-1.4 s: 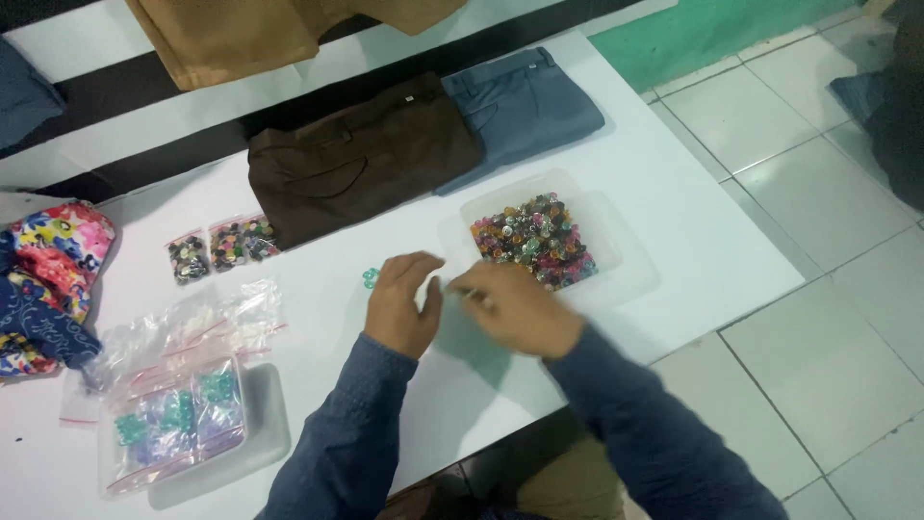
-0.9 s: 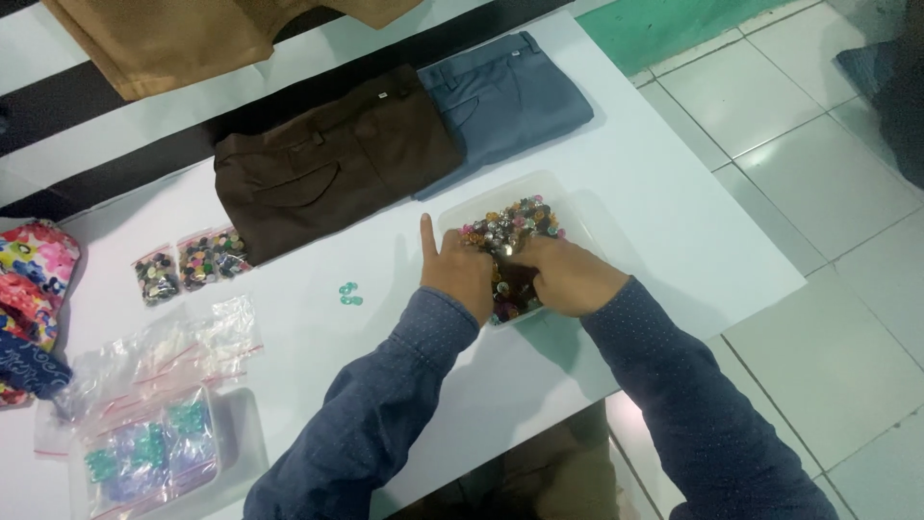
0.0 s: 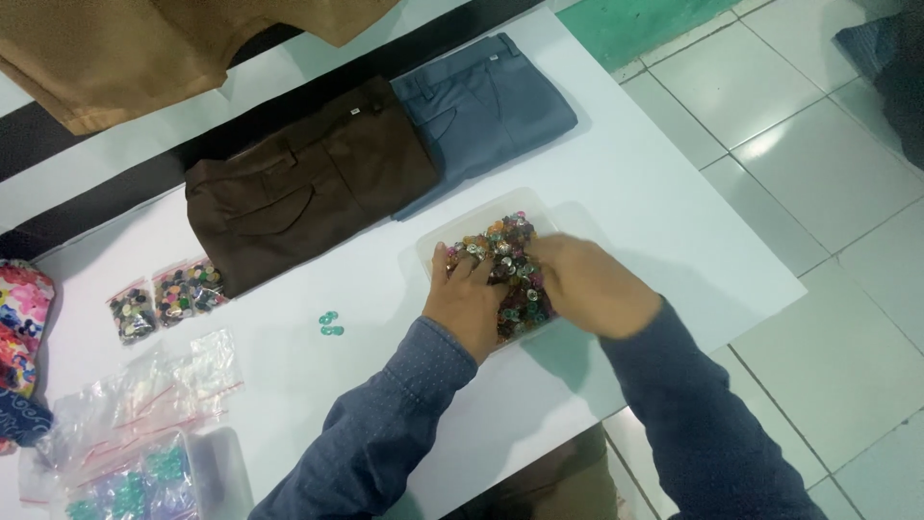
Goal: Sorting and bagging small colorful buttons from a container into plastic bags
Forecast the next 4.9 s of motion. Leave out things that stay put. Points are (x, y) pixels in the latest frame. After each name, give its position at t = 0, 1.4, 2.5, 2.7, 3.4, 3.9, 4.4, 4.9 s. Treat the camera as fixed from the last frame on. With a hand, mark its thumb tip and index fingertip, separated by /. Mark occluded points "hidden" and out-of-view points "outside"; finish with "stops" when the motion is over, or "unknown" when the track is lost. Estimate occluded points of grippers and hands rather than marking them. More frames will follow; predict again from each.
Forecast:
teal button: hidden hidden hidden hidden hidden (475, 270) (433, 276) (333, 346)
left hand: (488, 313)/(500, 295) (465, 280)/(475, 265) (475, 269)/(477, 242) (483, 268)/(487, 246) (459, 277)/(466, 263) (466, 281)/(474, 262) (431, 287)/(432, 269) (322, 356)/(314, 342)
right hand: (539, 269)/(527, 261) (501, 263)/(488, 247) (490, 256)/(487, 248) (480, 264)/(482, 252) (504, 263)/(497, 250) (488, 280)/(481, 265) (433, 290)/(431, 272) (336, 353)/(322, 336)

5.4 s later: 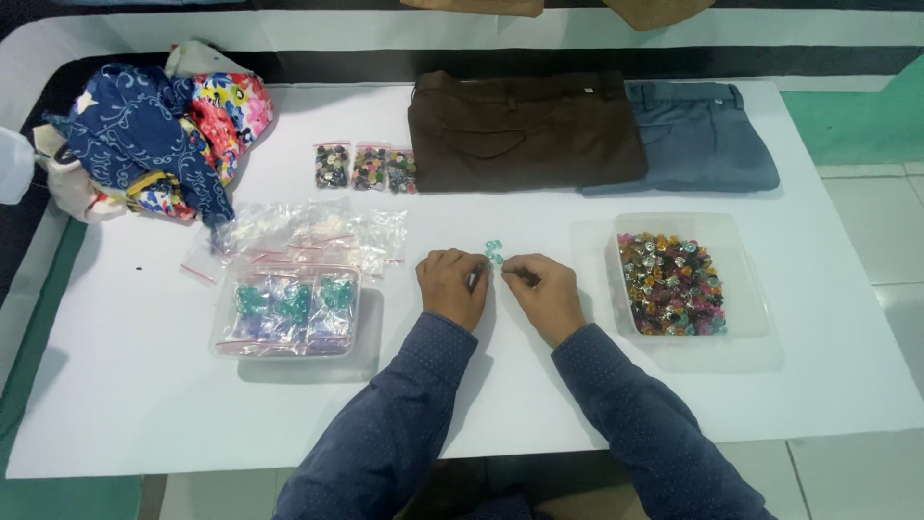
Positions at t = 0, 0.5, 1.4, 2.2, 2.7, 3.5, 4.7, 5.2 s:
left hand: (482, 271)/(485, 266) (485, 269)/(485, 264) (477, 265)/(481, 249) (476, 266)/(483, 250) (512, 337)/(510, 308) (631, 266)/(640, 256) (669, 287)/(668, 286) (642, 275)/(640, 274)
right hand: (510, 277)/(502, 268) (507, 271)/(500, 263) (516, 262)/(504, 252) (521, 266)/(508, 245) (548, 332)/(541, 307) (675, 299)/(664, 291) (747, 300)/(710, 267) (698, 305)/(688, 288)

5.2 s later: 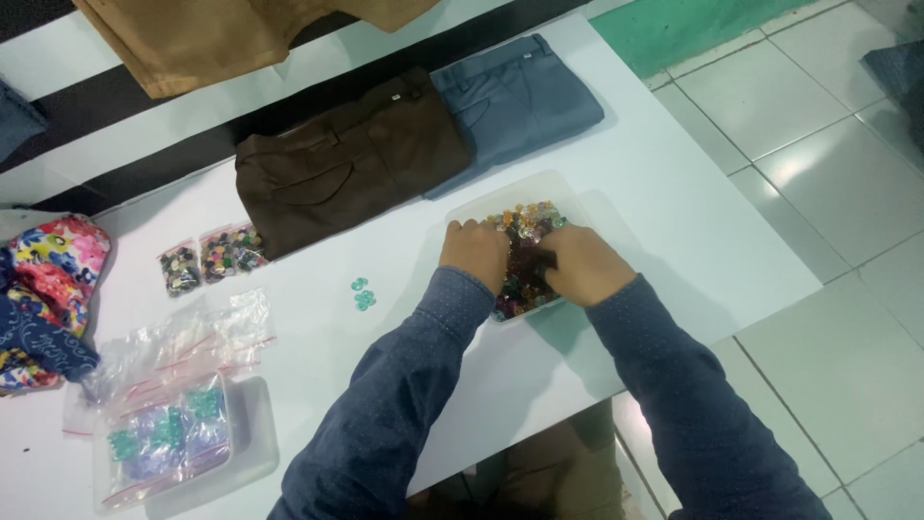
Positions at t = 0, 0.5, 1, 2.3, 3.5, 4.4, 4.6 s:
teal button: hidden hidden hidden hidden (492, 247) (358, 328) (355, 326)
left hand: (489, 261)/(490, 260) (499, 255)/(505, 256) (516, 257)/(530, 236) (528, 244)/(531, 225) (481, 260)/(489, 243) (349, 340)/(353, 335) (349, 337)/(353, 333)
right hand: (547, 270)/(540, 254) (541, 261)/(533, 251) (541, 252)/(524, 202) (536, 229)/(522, 216) (491, 252)/(492, 237) (357, 336)/(356, 326) (353, 337)/(352, 325)

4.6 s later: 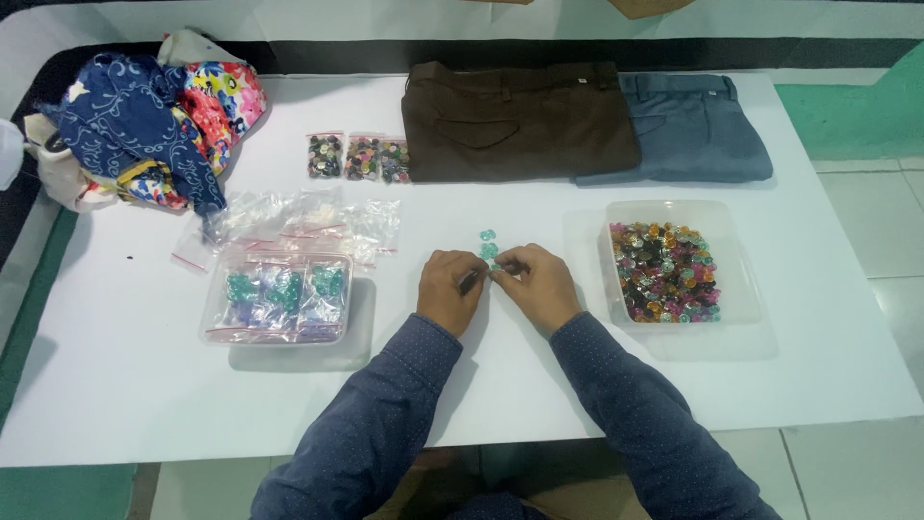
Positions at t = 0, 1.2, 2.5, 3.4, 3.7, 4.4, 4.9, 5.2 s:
small clear zip bag: hidden hidden (374, 244) (461, 185) (482, 169) (463, 194) (466, 205) (468, 203)
left hand: (479, 275)/(487, 273) (474, 270)/(483, 250) (430, 337)/(408, 306) (460, 211)/(461, 207) (472, 202)/(476, 198) (479, 210)/(480, 221) (469, 216)/(474, 202) (469, 214)/(471, 206)
right hand: (498, 275)/(498, 264) (511, 263)/(502, 244) (393, 257)/(395, 252) (478, 221)/(475, 221) (488, 212)/(484, 210) (486, 208)/(482, 206) (477, 224)/(476, 210) (476, 229)/(479, 201)

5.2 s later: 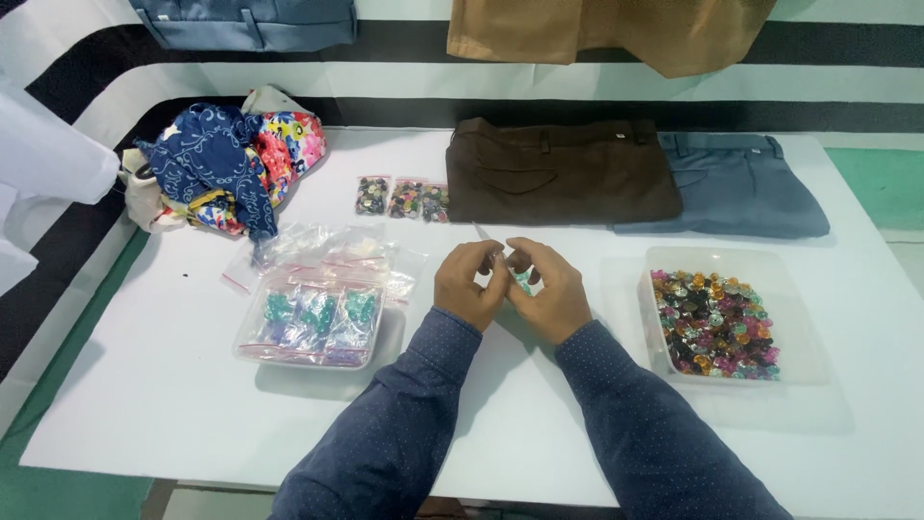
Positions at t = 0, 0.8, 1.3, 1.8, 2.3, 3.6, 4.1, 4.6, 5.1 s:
small clear zip bag: (498, 246) (490, 253) (493, 251) (491, 251) (509, 256) (484, 254) (494, 258) (481, 254) (482, 254)
cluster of teal buttons: (523, 279) (523, 279) (523, 279) (523, 279) (523, 279) (523, 279) (523, 279) (514, 298) (509, 297)
left hand: (499, 257)/(502, 249) (486, 268)/(492, 256) (482, 266)/(493, 261) (484, 263)/(490, 263) (515, 279)/(510, 235) (497, 266)/(485, 231) (507, 271)/(495, 231) (496, 263)/(483, 225) (498, 264)/(484, 225)
right hand: (506, 272)/(509, 244) (505, 267)/(502, 259) (504, 267)/(501, 258) (504, 270)/(502, 262) (515, 257)/(511, 254) (521, 270)/(510, 264) (511, 251)/(496, 240) (525, 307)/(508, 280) (525, 286)/(517, 276)

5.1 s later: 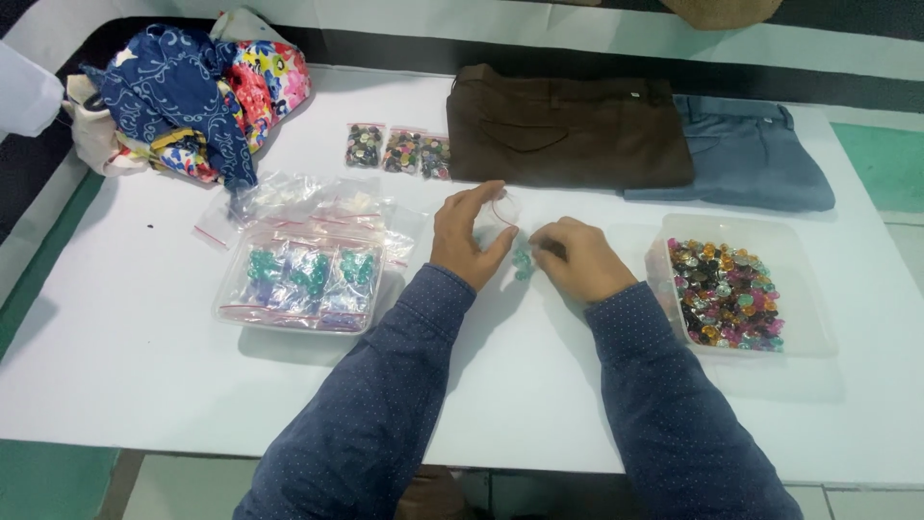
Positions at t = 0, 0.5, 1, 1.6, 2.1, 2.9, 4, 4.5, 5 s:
small clear zip bag: (497, 217) (512, 227) (492, 213) (496, 216) (509, 223) (497, 218) (517, 237) (507, 256) (528, 256)
cluster of teal buttons: (521, 263) (521, 265) (521, 268) (523, 275) (509, 261) (487, 240) hidden hidden (544, 258)
left hand: (513, 228)/(500, 184) (530, 241)/(522, 196) (511, 223)/(492, 182) (512, 229)/(497, 187) (526, 237)/(514, 193) (517, 227)/(500, 183) (526, 241)/(527, 234) (498, 251)/(490, 251) (505, 247)/(499, 257)
right hand: (540, 253)/(531, 241) (530, 218)/(526, 203) (532, 266)/(508, 251) (535, 251)/(528, 243) (530, 213)/(522, 197) (535, 247)/(529, 236) (546, 225)/(538, 209) (526, 258)/(536, 257) (524, 264)/(533, 261)

